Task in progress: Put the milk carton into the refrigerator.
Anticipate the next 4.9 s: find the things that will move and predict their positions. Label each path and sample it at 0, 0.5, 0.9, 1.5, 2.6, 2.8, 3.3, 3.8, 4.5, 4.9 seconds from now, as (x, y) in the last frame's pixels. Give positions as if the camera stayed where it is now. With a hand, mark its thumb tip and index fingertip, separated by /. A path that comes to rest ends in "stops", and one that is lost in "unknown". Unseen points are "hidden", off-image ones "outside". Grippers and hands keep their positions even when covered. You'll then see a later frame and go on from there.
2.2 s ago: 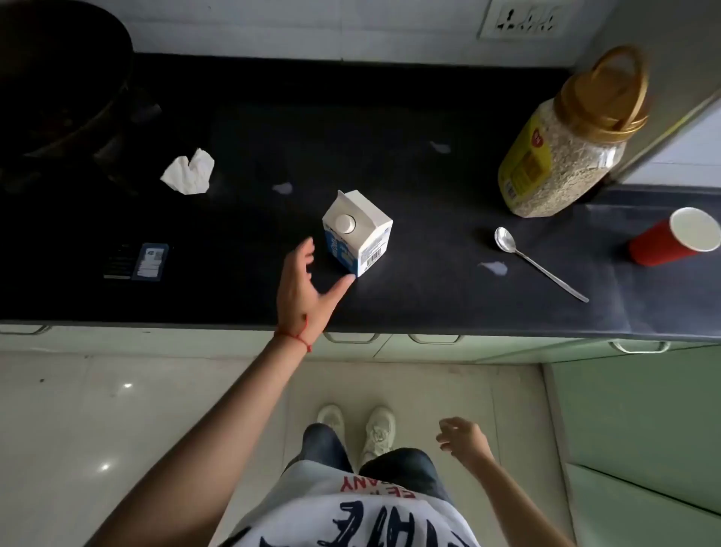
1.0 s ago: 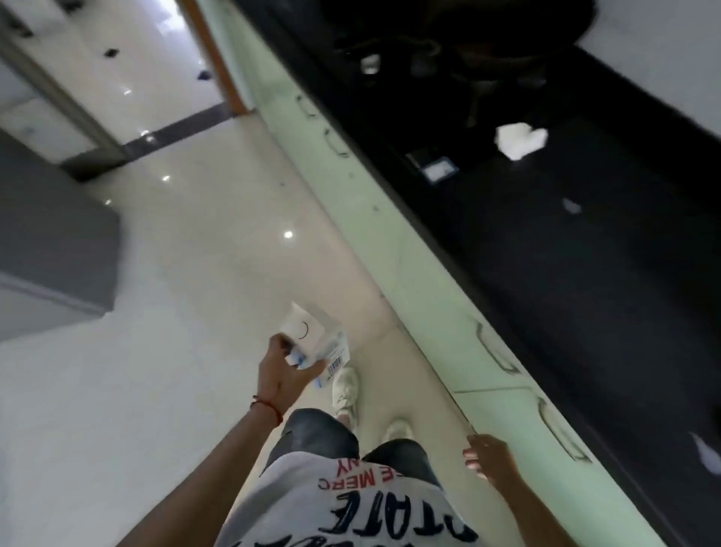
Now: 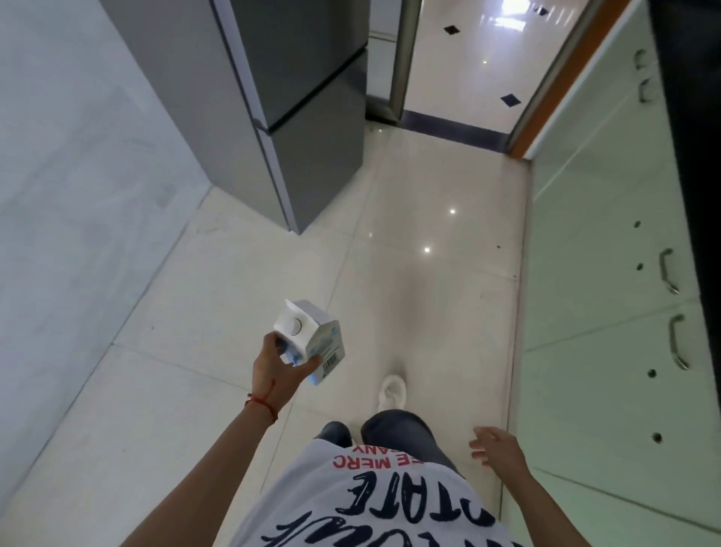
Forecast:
white and blue milk carton: (310, 339) (267, 257) (221, 200) (179, 72) (225, 77) (251, 60) outside outside outside outside
grey upper refrigerator door: (299, 51) (299, 51) (299, 51) (299, 51) outside outside outside outside outside outside
left hand: (318, 358)/(292, 338) (283, 261)/(253, 255) (231, 193)/(203, 194) (187, 63)/(155, 50) (230, 60)/(203, 47) (253, 42)/(231, 24) outside outside outside outside
right hand: (475, 430)/(471, 435) (411, 255)/(409, 260) (327, 164)/(323, 168) outside outside outside outside outside outside outside

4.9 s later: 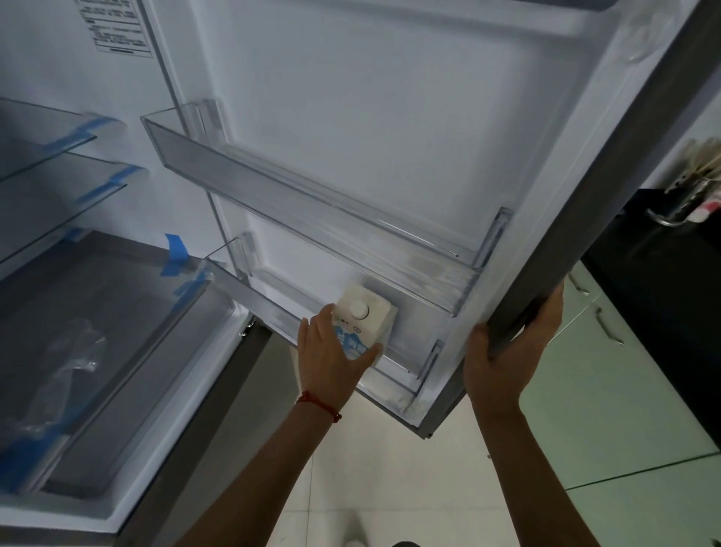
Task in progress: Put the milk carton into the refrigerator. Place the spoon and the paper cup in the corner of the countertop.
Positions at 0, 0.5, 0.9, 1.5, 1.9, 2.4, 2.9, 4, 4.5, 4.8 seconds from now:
white and blue milk carton: (362, 323) (331, 346) (331, 346) (331, 346) (331, 346) hidden hidden hidden hidden hidden
grey upper refrigerator door: (383, 192) (385, 199) (372, 229) (272, 277) (86, 265) (121, 253) (16, 313) hidden hidden hidden
left hand: (383, 340)/(341, 312) (407, 413)/(403, 387) (330, 465)/(332, 442) outside outside outside outside outside outside unknown
right hand: (479, 319)/(544, 283) (457, 341)/(536, 304) (444, 419)/(507, 377) outside/(187, 499) outside outside outside unknown

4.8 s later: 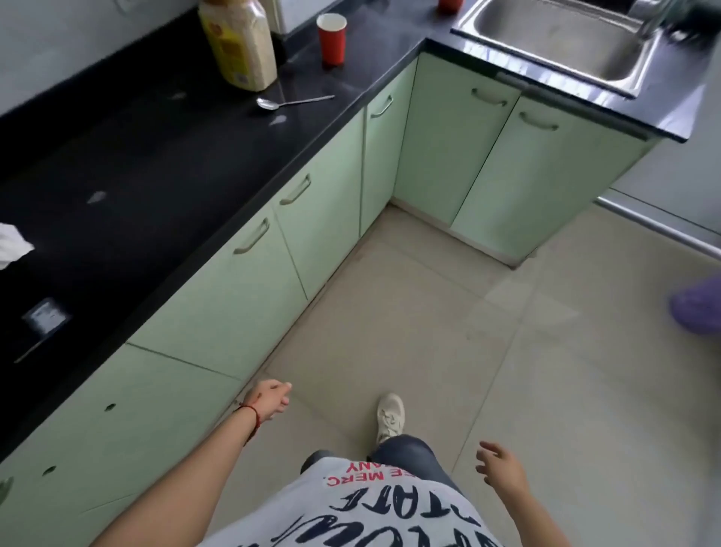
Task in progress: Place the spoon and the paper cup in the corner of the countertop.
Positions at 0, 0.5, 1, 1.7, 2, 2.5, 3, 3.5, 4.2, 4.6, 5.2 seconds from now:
metal spoon: (293, 102) (293, 102) (293, 102) (293, 102) (311, 96) (342, 87) (390, 70) (413, 48) (339, 82) (307, 188) (222, 376)
red paper cup: (331, 39) (331, 39) (331, 39) (331, 39) (331, 39) (331, 39) (331, 39) (330, 37) (275, 123) (304, 302) (315, 536)
left hand: (288, 384)/(288, 395) (302, 319)/(306, 324) (311, 227)/(315, 230) (304, 224)/(310, 221) (306, 223)/(312, 220) (293, 95)/(297, 94) (341, 43)/(305, 37) (348, 31)/(320, 26) (303, 99)/(264, 117) (320, 266)/(297, 301) (301, 499)/outside
right hand: (480, 456)/(475, 449) (452, 297)/(446, 295) (415, 207)/(411, 209) (261, 89)/(263, 90) (266, 105)/(261, 106) (311, 60)/(307, 64) (377, 34)/(374, 37) (405, 17)/(404, 7) (309, 61)/(310, 57) (266, 187)/(267, 182) (176, 397)/(174, 405)

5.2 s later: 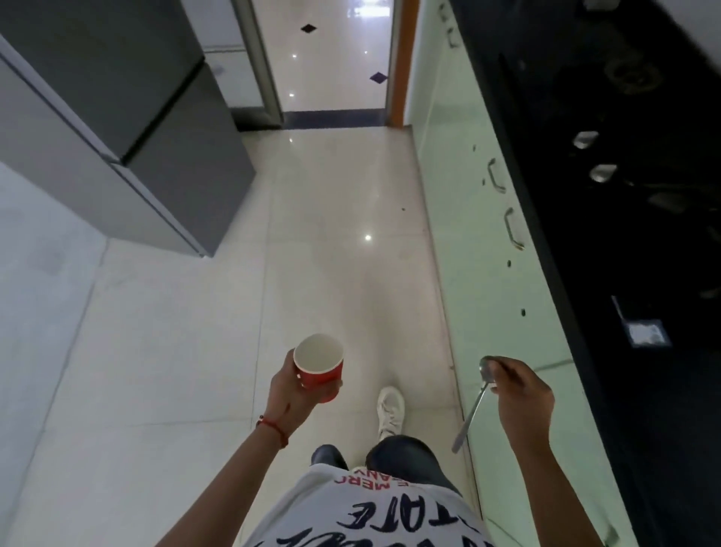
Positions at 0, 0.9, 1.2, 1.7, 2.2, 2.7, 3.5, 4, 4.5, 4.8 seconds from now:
metal spoon: (474, 405) (387, 133) (392, 87) (387, 6) outside outside outside outside outside outside
red paper cup: (319, 365) (283, 122) (301, 41) (315, 2) outside outside outside outside outside outside
left hand: (343, 382)/(315, 347) (299, 120)/(278, 127) (315, 40)/(298, 46) outside/(312, 8) outside outside outside outside outside outside
right hand: (488, 366)/(483, 361) (392, 108)/(387, 102) (397, 68)/(394, 57) outside outside outside outside outside outside outside

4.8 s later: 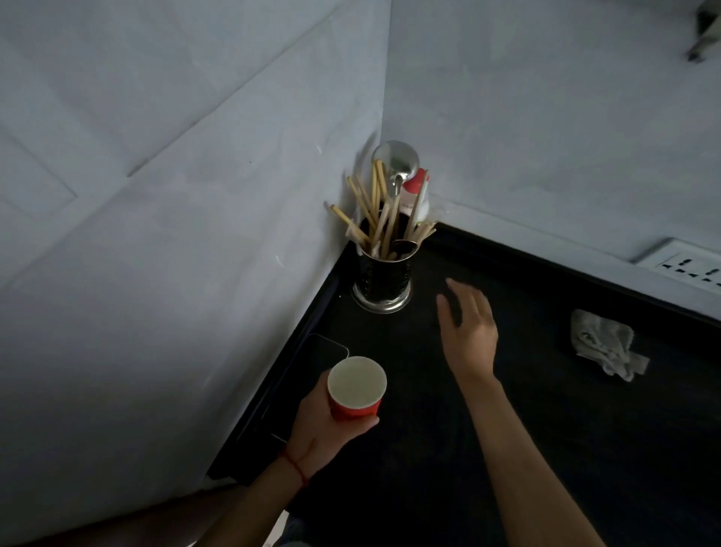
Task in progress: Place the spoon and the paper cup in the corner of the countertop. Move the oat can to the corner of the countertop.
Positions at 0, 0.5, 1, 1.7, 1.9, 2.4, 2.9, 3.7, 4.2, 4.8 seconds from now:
red paper cup: (357, 389) (442, 312) (454, 252) (450, 252) (450, 252) (450, 252) hidden hidden hidden hidden
left hand: (381, 426)/(358, 370) (457, 340)/(436, 297) (469, 271)/(445, 243) (455, 363)/(451, 349) (450, 407)/(450, 392) outside outside outside outside outside
right hand: (441, 298)/(451, 277) (457, 357)/(477, 338) (459, 357)/(473, 346) (493, 404)/(503, 380) (551, 507)/(564, 481) outside outside unknown

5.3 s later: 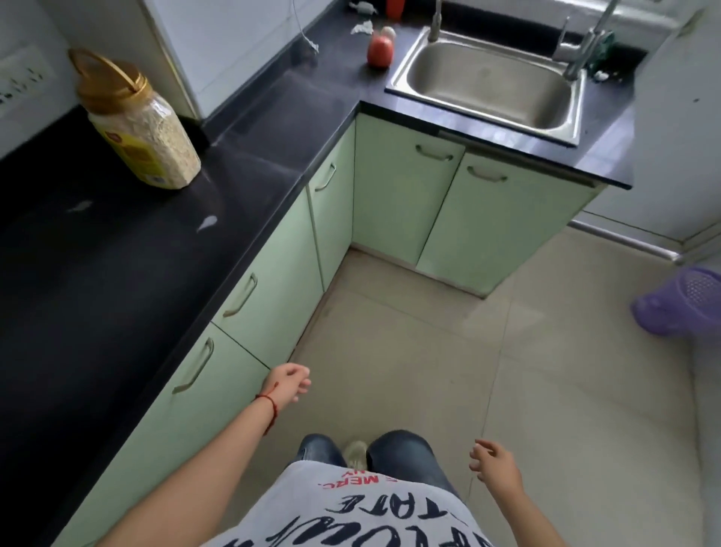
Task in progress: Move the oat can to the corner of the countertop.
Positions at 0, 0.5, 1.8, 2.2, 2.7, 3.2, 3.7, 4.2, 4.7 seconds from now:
oat jar with gold lid and yellow label: (139, 126) (139, 126) (143, 121) (145, 141) (147, 147) (154, 133) (181, 176) (220, 329) outside
left hand: (307, 370)/(311, 372) (282, 337)/(288, 338) unknown
right hand: (476, 451)/(471, 445) (420, 273)/(416, 274) (151, 143)/(153, 96) (151, 144)/(141, 93) (151, 136)/(148, 107) (138, 83)/(141, 92) (159, 114)/(156, 139) (184, 292)/(152, 317) outside

